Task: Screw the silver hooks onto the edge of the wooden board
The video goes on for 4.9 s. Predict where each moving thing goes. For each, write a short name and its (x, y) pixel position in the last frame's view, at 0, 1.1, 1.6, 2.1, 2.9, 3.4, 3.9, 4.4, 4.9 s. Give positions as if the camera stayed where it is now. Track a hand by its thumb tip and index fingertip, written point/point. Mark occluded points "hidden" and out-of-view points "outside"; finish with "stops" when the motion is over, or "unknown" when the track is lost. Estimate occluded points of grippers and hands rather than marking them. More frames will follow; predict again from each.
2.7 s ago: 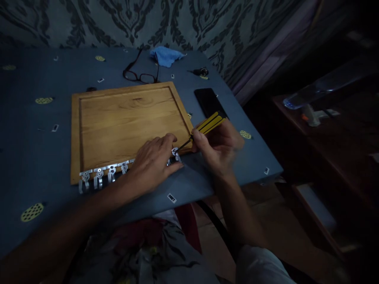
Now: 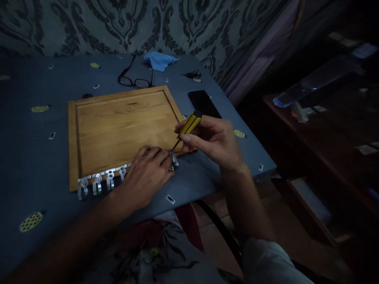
yellow and black screwdriver: (187, 129) (192, 122) (190, 123) (187, 126) (194, 121) (195, 123) (189, 127) (186, 126) (190, 123)
right hand: (176, 140)/(177, 133) (178, 123)/(194, 129) (174, 129)/(191, 129) (172, 136)/(180, 130) (179, 122)/(189, 125) (181, 125)/(191, 127) (177, 131)/(179, 125) (174, 134)/(180, 127) (172, 125)/(191, 128)

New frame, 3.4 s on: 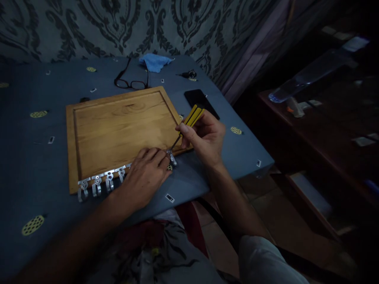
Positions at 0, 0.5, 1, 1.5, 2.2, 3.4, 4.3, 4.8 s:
yellow and black screwdriver: (189, 122) (183, 126) (180, 126) (184, 122) (187, 124) (183, 128) (188, 127) (184, 131)
right hand: (175, 124)/(186, 126) (172, 130)/(175, 125) (168, 133)/(175, 127) (166, 124)/(186, 127) (172, 126)/(188, 130) (168, 134)/(179, 131) (169, 128)/(186, 132) (168, 136)/(180, 135)

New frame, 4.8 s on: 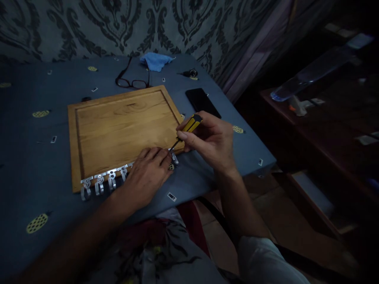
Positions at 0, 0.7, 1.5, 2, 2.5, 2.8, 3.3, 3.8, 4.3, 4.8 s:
yellow and black screwdriver: (187, 129) (186, 127) (199, 123) (191, 127) (186, 130) (188, 130) (188, 130) (185, 129) (194, 128) (188, 131)
right hand: (171, 134)/(182, 134) (168, 129)/(183, 134) (182, 121)/(199, 133) (174, 127)/(191, 136) (173, 138)/(174, 129) (168, 134)/(186, 138) (181, 135)/(180, 129) (169, 136)/(177, 130) (180, 129)/(187, 128) (170, 136)/(185, 138)

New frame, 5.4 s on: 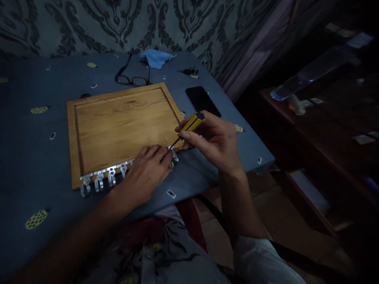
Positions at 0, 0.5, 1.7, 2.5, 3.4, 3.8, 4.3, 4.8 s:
yellow and black screwdriver: (189, 127) (186, 125) (192, 126) (186, 124) (188, 122) (197, 124) (191, 125) (186, 130)
right hand: (175, 134)/(179, 129) (172, 134)/(173, 123) (181, 124)/(187, 133) (168, 127)/(180, 132) (172, 122)/(185, 129) (179, 124)/(188, 130) (171, 129)/(183, 134) (175, 139)/(170, 132)

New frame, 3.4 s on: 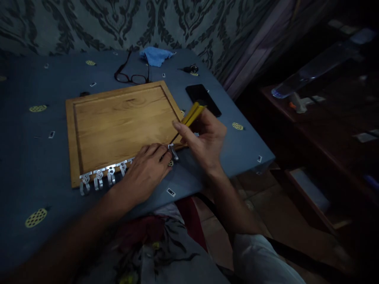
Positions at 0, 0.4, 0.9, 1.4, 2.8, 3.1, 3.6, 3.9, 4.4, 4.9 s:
yellow and black screwdriver: (188, 120) (197, 122) (191, 123) (186, 128) (179, 122) (198, 117) (187, 121) (180, 125) (178, 122) (178, 121)
right hand: (171, 120)/(185, 128) (179, 122)/(188, 129) (170, 127)/(183, 132) (175, 137)/(170, 131) (162, 125)/(178, 129) (184, 118)/(190, 121) (169, 127)/(181, 130) (170, 133)/(170, 130) (162, 130)/(178, 131) (165, 129)/(172, 132)

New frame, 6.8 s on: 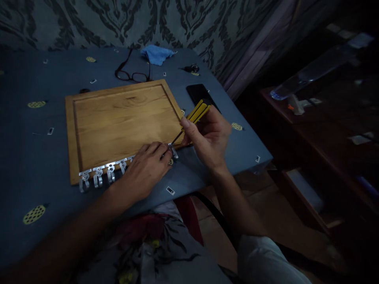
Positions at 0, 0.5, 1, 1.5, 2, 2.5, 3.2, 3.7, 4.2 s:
yellow and black screwdriver: (192, 118) (183, 123) (180, 121) (180, 121) (180, 123) (198, 115) (184, 124) stops
right hand: (175, 119)/(188, 123) (165, 129)/(178, 128) (166, 129)/(173, 128) (163, 125)/(176, 128) (163, 127)/(175, 129) (183, 109)/(193, 121) (166, 130)/(173, 123) (163, 127)/(177, 130) (169, 130)/(172, 124)

